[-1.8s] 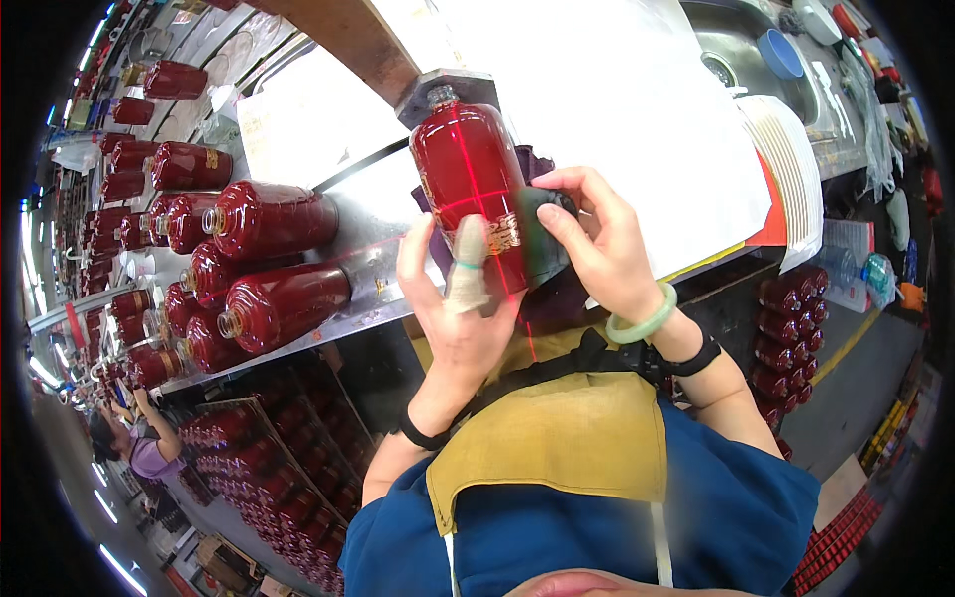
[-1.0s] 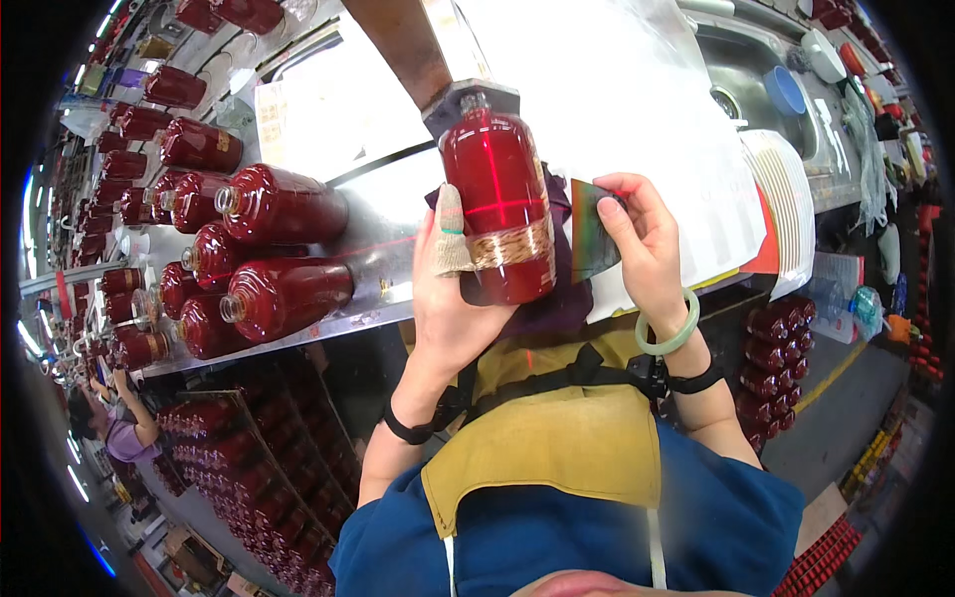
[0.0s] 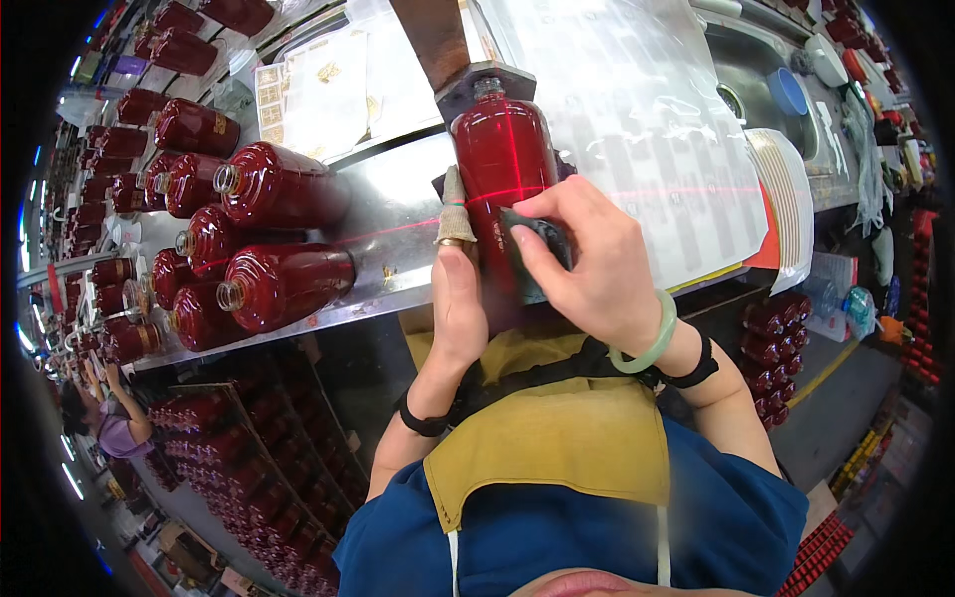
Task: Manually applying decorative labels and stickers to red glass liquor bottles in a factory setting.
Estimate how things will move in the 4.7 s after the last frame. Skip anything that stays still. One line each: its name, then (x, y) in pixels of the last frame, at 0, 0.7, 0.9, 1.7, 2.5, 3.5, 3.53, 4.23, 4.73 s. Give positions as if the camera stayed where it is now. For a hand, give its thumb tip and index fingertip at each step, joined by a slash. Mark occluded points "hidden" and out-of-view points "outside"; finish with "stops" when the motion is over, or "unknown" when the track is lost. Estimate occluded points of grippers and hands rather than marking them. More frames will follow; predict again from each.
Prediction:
dark green flat scraper: (537, 239) (496, 174) (530, 146) hidden (515, 148) (535, 137) (532, 166) (541, 320) (539, 184)
left hand: (452, 239)/(460, 174) (543, 272)/(448, 199) (545, 271)/(499, 207) (539, 267)/(450, 206) (527, 267)/(460, 200) (537, 274)/(464, 193) (540, 272)/(464, 190) (507, 270)/(500, 238) (538, 266)/(491, 211)
right hand: (526, 230)/(530, 212) (516, 218)/(507, 193) (553, 150)/(553, 121) (526, 274)/(495, 270) (540, 202)/(528, 193) (556, 187)/(548, 173) (563, 186)/(551, 177) (575, 324)/(561, 327) (571, 208)/(554, 191)

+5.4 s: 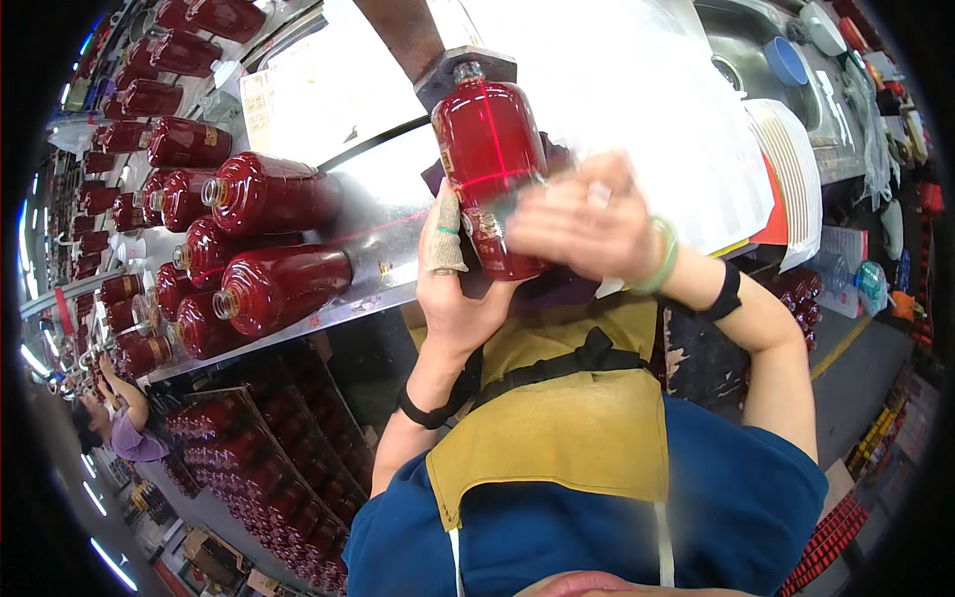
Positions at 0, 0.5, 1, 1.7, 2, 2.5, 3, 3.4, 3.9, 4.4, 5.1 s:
dark green flat scraper: (504, 213) (531, 180) (554, 222) (538, 153) (542, 157) (511, 309) (514, 295) (515, 240) (600, 100) (632, 157) (541, 296)
left hand: (514, 254)/(455, 191) (515, 259)/(453, 195) (523, 263)/(504, 200) (519, 250)/(456, 177) (514, 249)/(463, 190) (521, 260)/(462, 191) (518, 257)/(442, 193) (520, 261)/(451, 197) (421, 157)/(355, 132) (375, 74)/(346, 78) (373, 112)/(355, 93)
right hand: (545, 224)/(523, 221) (565, 181)/(544, 173) (572, 232)/(569, 222) (564, 165)/(559, 153) (554, 182)/(553, 164) (557, 304)/(531, 312) (555, 304)/(524, 311) (531, 239)/(522, 227) (606, 100)/(610, 77) (582, 177)/(594, 128) (522, 295)/(486, 262)

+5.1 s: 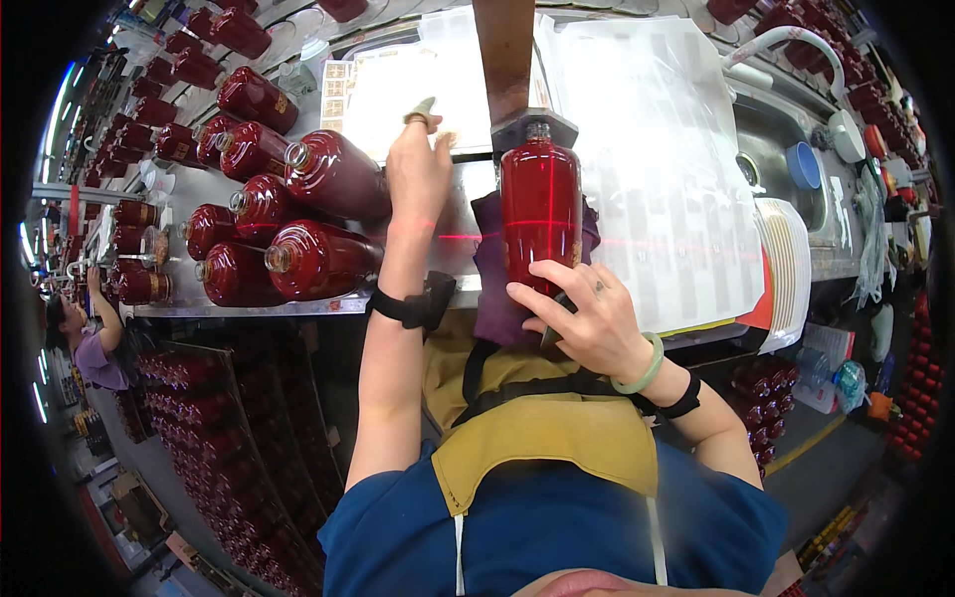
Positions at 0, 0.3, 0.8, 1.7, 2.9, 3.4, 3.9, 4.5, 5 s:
dark green flat scraper: (555, 328) (552, 328) (602, 197) (612, 222) (612, 226) (607, 211) (610, 216) (607, 224) (604, 221)
small square gold label: (445, 140) (454, 148) (539, 191) (550, 207) (550, 220) stops
left hand: (445, 133)/(434, 111) (450, 158)/(456, 124) (517, 188)/(498, 132) (534, 215)/(521, 157) (538, 209)/(510, 164) (529, 196)/(507, 158) (545, 220)/(485, 156) (538, 219)/(543, 180) (532, 215)/(553, 176)
right hand: (537, 325)/(518, 288) (555, 307)/(527, 282) (566, 193)/(571, 170) (572, 207)/(571, 211) (577, 232)/(570, 226) (553, 211)/(578, 178) (563, 212)/(576, 195) (565, 215)/(571, 212) unknown

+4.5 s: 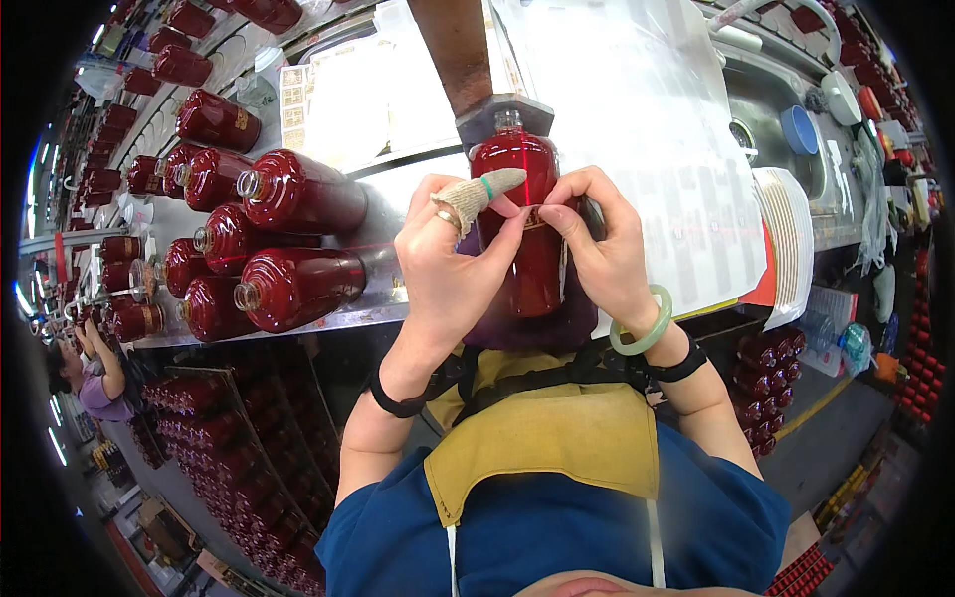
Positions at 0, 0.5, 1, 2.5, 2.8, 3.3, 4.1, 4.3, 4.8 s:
dark green flat scraper: (592, 216) (589, 213) (586, 210) (594, 202) (592, 195) (594, 195) (561, 273) stops
small square gold label: (534, 218) (527, 216) (527, 215) (525, 210) (523, 202) stops
left hand: (515, 218)/(515, 177) (508, 214)/(527, 171) (505, 204)/(475, 137) (508, 210)/(478, 159) unknown

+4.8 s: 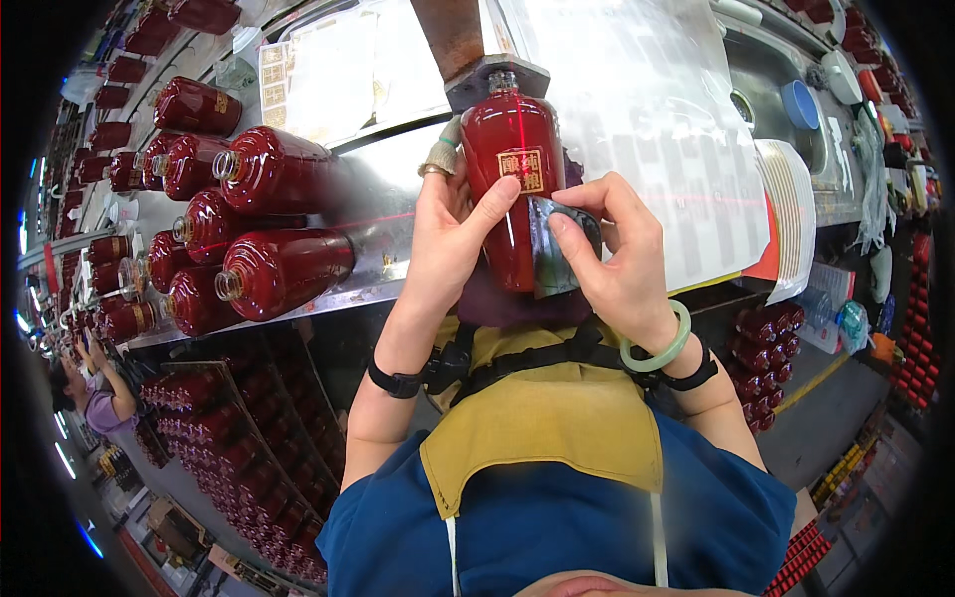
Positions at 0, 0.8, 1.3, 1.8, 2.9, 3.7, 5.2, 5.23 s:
dark green flat scraper: (561, 245) (583, 159) (583, 157) (558, 107) hidden (619, 115) (642, 155) (640, 156)
small square gold label: (519, 170) (519, 173) (518, 172) (520, 171) (525, 172) (522, 171) (553, 179) (553, 180)
left hand: (515, 179)/(476, 123) (518, 181)/(477, 134) (516, 180)/(476, 135) (522, 180)/(469, 135) (412, 178)/(430, 138) (497, 143)/(468, 104) (344, 193)/(460, 129) (344, 198)/(461, 130)
right hand: (558, 222)/(561, 204) (529, 160)/(551, 148) (526, 164)/(550, 149) (583, 110)/(551, 63) (544, 141)/(510, 125) (630, 116)/(644, 97) (662, 136)/(651, 111) (661, 139)/(649, 114)

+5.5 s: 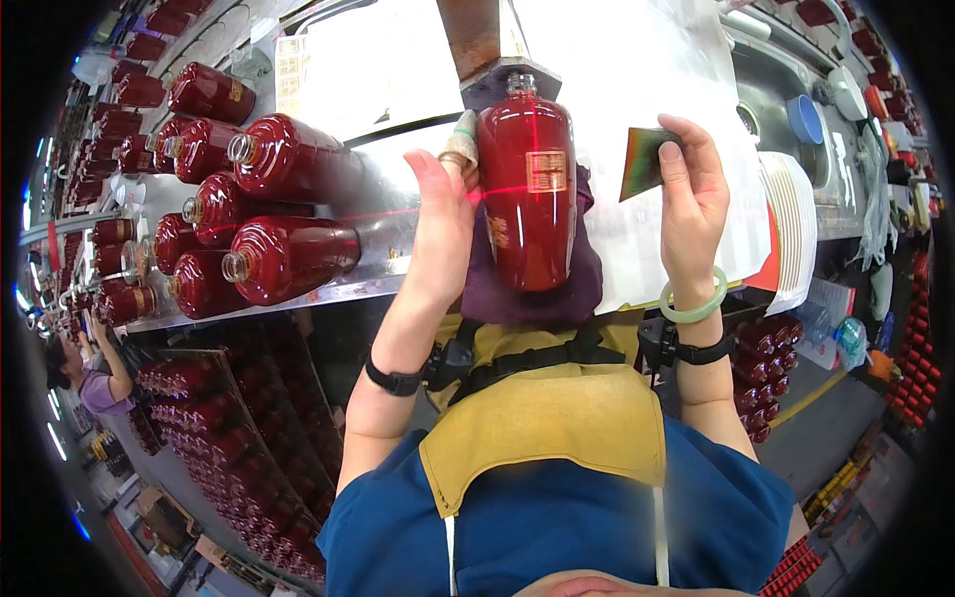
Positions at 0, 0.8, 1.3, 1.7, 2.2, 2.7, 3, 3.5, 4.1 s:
red glass liquor bottle: (528, 190) (525, 190) (524, 194) (520, 182) (557, 203) (76, 349) (144, 215) (157, 188) (88, 234)
dark green flat scraper: (645, 161) (600, 137) (512, 168) (500, 192) (571, 35) (637, 102) (640, 138) (551, 144) hidden
small square gold label: (546, 172) (540, 173) (527, 166) (517, 161) (582, 229) hidden hidden hidden hidden
left hand: (397, 148)/(480, 112) (398, 136)/(478, 116) (397, 141)/(482, 121) (388, 123)/(496, 113) (569, 151)/(559, 134) (60, 353)/(53, 359) (138, 195)/(123, 211) (143, 179)/(138, 206) (328, 355)/(279, 348)
right hand: (667, 144)/(658, 121) (617, 148)/(611, 127) (549, 190)/(525, 180) (550, 216)/(523, 217) (586, 36)/outside (640, 88)/(635, 62) (640, 126)/(638, 106) (572, 130)/(551, 117) outside

